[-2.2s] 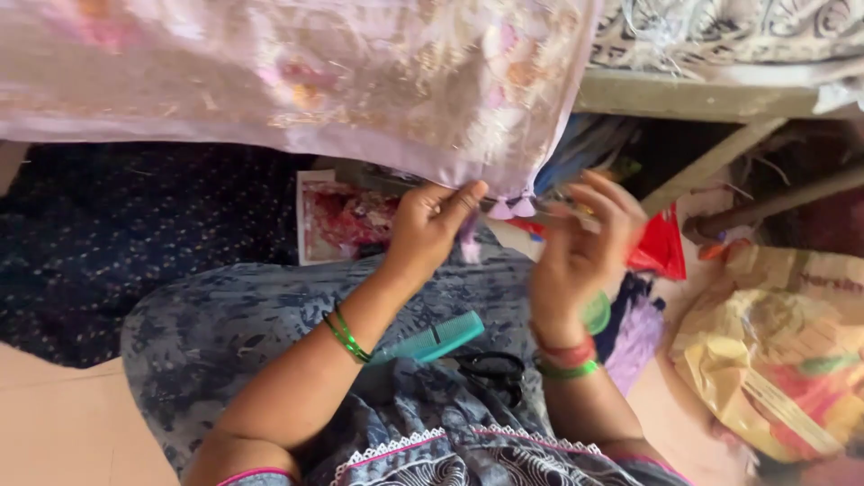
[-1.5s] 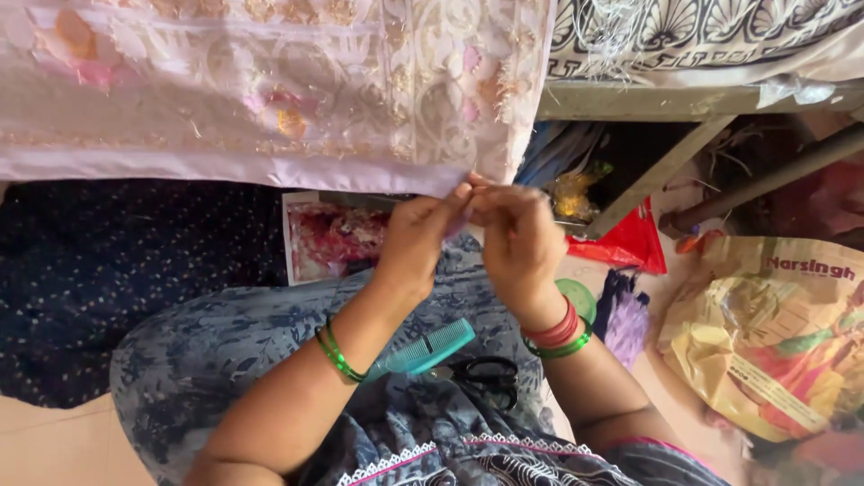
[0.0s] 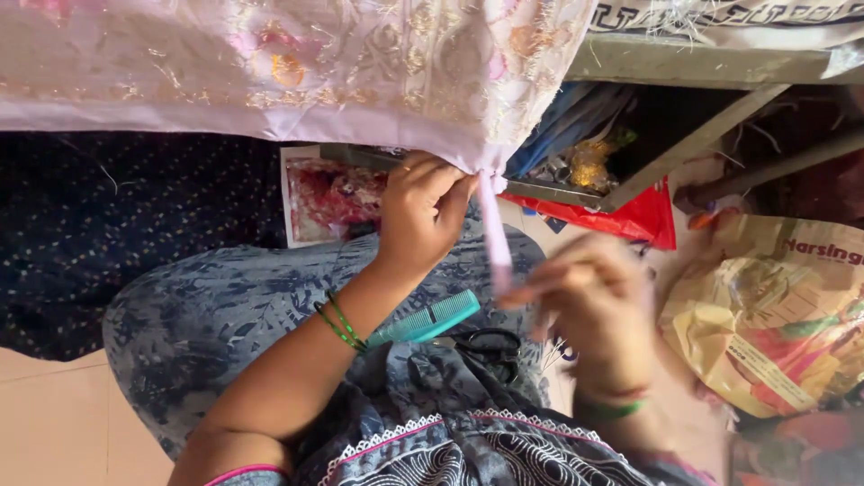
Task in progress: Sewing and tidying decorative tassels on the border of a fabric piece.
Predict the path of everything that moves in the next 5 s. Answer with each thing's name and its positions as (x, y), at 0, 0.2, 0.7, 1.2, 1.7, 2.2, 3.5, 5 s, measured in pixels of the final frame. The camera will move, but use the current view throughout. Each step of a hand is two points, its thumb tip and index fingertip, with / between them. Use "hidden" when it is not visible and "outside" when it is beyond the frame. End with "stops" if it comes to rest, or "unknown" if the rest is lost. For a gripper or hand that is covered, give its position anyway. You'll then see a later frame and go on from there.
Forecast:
teal plastic comb: (428, 320) (428, 320) (428, 320) (428, 320) (404, 311) (518, 188) (416, 336) (416, 336)
lavender thread tassel: (494, 232) (465, 191) (448, 177) (449, 174) (446, 170) (448, 178) (464, 197) (467, 209)
left hand: (472, 175)/(470, 171) (466, 173)/(481, 179) (437, 172)/(441, 165) (462, 135)/(466, 142) (465, 132)/(472, 136) (467, 138)/(465, 144) (461, 185)/(473, 204) (473, 186)/(485, 197)
right hand: (566, 263)/(554, 274) (489, 252)/(463, 247) (457, 151)/(446, 156) (472, 225)/(473, 212) (423, 313)/(403, 300) (510, 193)/(497, 175) (486, 152)/(467, 174) (481, 228)/(455, 222)

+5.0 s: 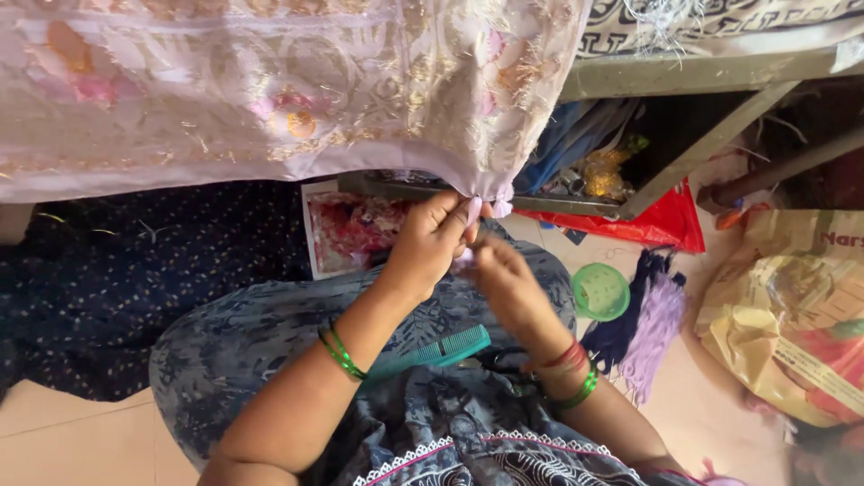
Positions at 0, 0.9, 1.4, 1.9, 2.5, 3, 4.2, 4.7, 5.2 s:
lavender thread tassel: (470, 229) (480, 209) (468, 228) (475, 212) (465, 222) (486, 227) (472, 226) (488, 218) (459, 220)
left hand: (474, 207)/(486, 217) (477, 202)/(483, 202) (480, 204)/(488, 210) (476, 201)/(481, 206) (462, 187)/(457, 178) (460, 193)/(476, 189) (475, 198)/(479, 207) (473, 194)/(480, 194) (470, 194)/(476, 198)
right hand: (484, 247)/(460, 242) (491, 201)/(479, 184) (489, 207)/(474, 199) (567, 188)/(544, 186) (485, 195)/(472, 194) (506, 222)/(477, 238) (484, 202)/(467, 208) (519, 201)/(511, 212) unknown

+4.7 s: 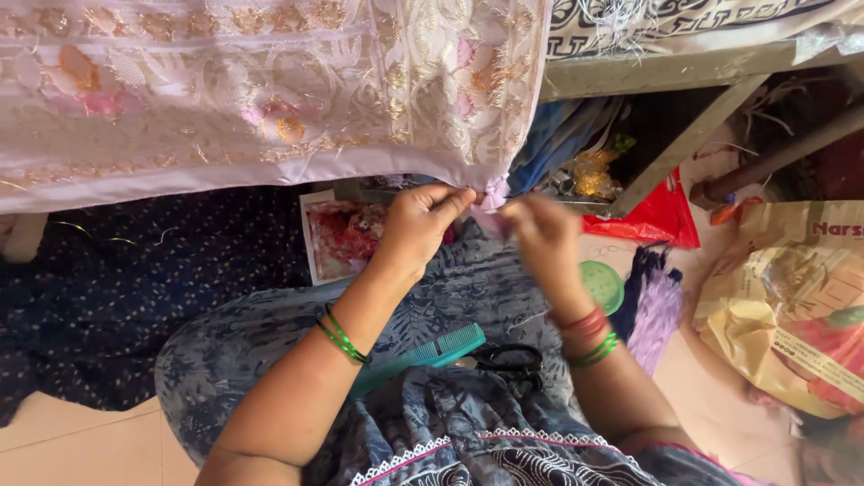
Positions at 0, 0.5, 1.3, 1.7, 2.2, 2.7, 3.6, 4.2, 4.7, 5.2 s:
lavender thread tassel: (486, 219) (457, 222) (480, 220) (459, 198) (459, 220) (451, 219) (443, 197) (435, 194) (435, 202) (435, 229)
thin silver thread: hidden hidden (545, 237) (498, 227) (437, 240) (460, 229) (444, 236) (473, 241) (461, 253) (479, 205)
left hand: (469, 195)/(477, 195) (467, 196)/(474, 199) (462, 194)/(472, 195) (445, 185)/(453, 186) (452, 206)/(463, 206) (447, 191)/(460, 199) (431, 184)/(442, 181) (419, 180)/(429, 177) (419, 182)/(433, 183) (447, 209)/(452, 214)

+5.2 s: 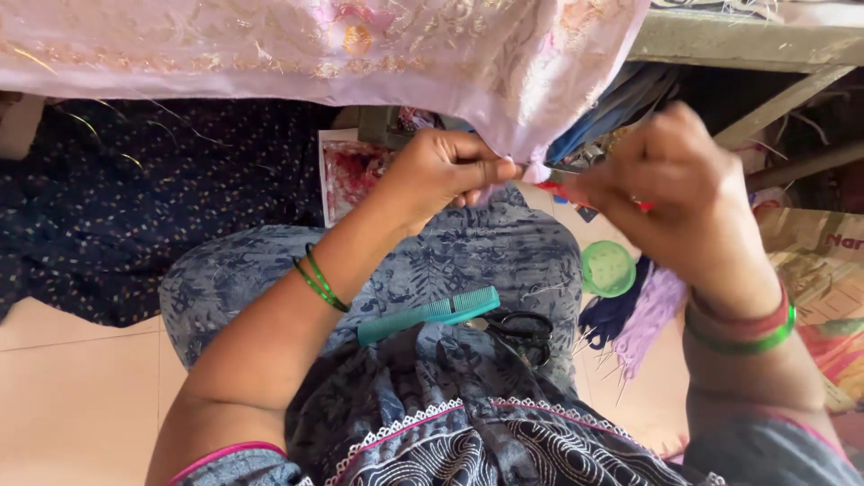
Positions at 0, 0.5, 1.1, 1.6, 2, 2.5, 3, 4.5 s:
lavender thread tassel: (489, 189) hidden hidden (506, 154) (495, 166) (482, 183) hidden (485, 174)
thin silver thread: (551, 170) (498, 146) (511, 164) (513, 147) (507, 152) (501, 158) hidden (493, 155)
left hand: (509, 170)/(509, 176) (500, 158)/(503, 160) (501, 154)/(503, 156) (496, 152)/(494, 149) (493, 152)/(500, 145) (487, 159)/(492, 158) (488, 158)/(490, 149) (483, 148)/(474, 154)
right hand: (572, 202)/(577, 181) (503, 144)/(486, 131) (510, 136)/(512, 122) (531, 169)/(524, 159) (498, 133)/(490, 116) (528, 163)/(521, 151) (497, 129)/(486, 122) (512, 153)/(510, 151)

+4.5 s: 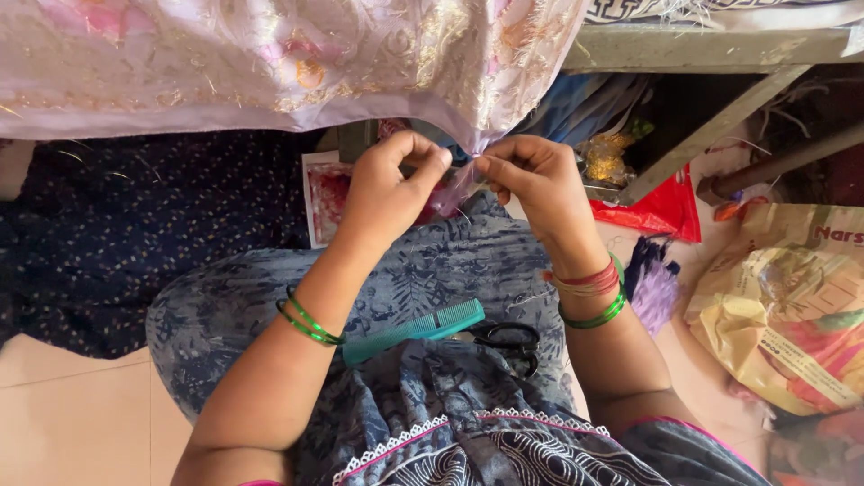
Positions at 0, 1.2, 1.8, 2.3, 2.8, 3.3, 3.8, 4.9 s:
lavender thread tassel: (458, 186) (478, 193) (469, 188) (483, 206) (468, 202) (469, 190) (477, 177) (467, 221)
thin silver thread: (463, 167) (479, 183) (481, 212) (481, 235) (457, 197) (453, 193) (465, 188) (488, 208)
left hand: (451, 162)/(444, 167) (477, 190)/(476, 186) (462, 172)/(458, 170) (478, 191)/(473, 189) (473, 186)/(468, 182) (464, 183)/(462, 183) (471, 181)/(464, 178) (469, 193)/(493, 157)
right hand: (482, 164)/(480, 163) (501, 185)/(491, 176) (484, 178)/(470, 160) (503, 167)/(500, 162) (488, 185)/(486, 176) (483, 183)/(483, 169) (494, 178)/(495, 164) (493, 200)/(496, 195)

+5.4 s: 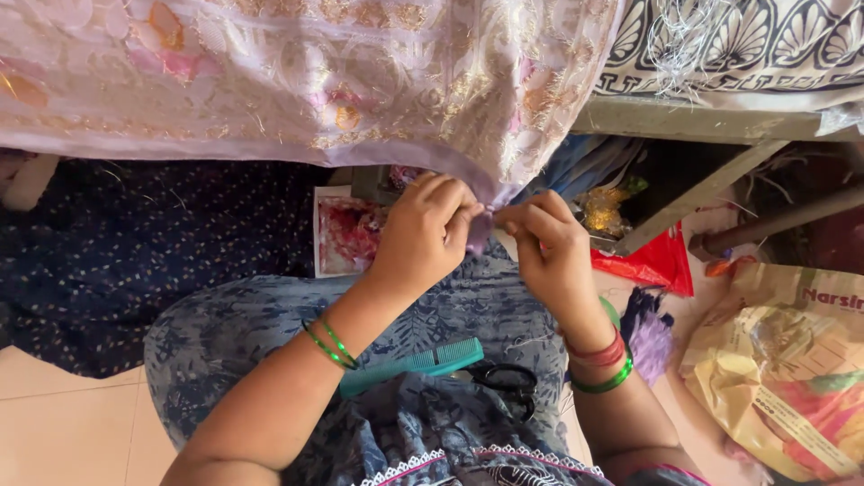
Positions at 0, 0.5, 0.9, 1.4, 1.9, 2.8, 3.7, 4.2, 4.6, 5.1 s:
black-handled scissors: (486, 377) (486, 377) (486, 377) (486, 377) (486, 377) (486, 377) (485, 369) (531, 367) (537, 285) (532, 274)
lavender thread tassel: (479, 229) (493, 212) (499, 208) (491, 210) (490, 220) (489, 237) (469, 208) (469, 207) (470, 188) (466, 189)
thin silver thread: (489, 212) (493, 220) (496, 197) hidden hidden (498, 218) (471, 243) (465, 214) (459, 189) (460, 189)
left hand: (476, 206)/(464, 207) (488, 200)/(484, 204) (492, 204)/(484, 198) (484, 206)/(479, 196) (502, 216)/(493, 210) (482, 199)/(471, 203) (467, 221)/(464, 223) (475, 197)/(463, 196) (453, 188)/(445, 193) (448, 191)/(439, 195)
right hand: (513, 225)/(500, 217) (506, 227)/(507, 215) (511, 197)/(513, 179) (508, 205)/(496, 190) (523, 210)/(524, 205) (531, 216)/(541, 219) (507, 380)/(505, 369) (563, 398)/(556, 385) (571, 351)/(569, 343) (560, 337)/(566, 334)

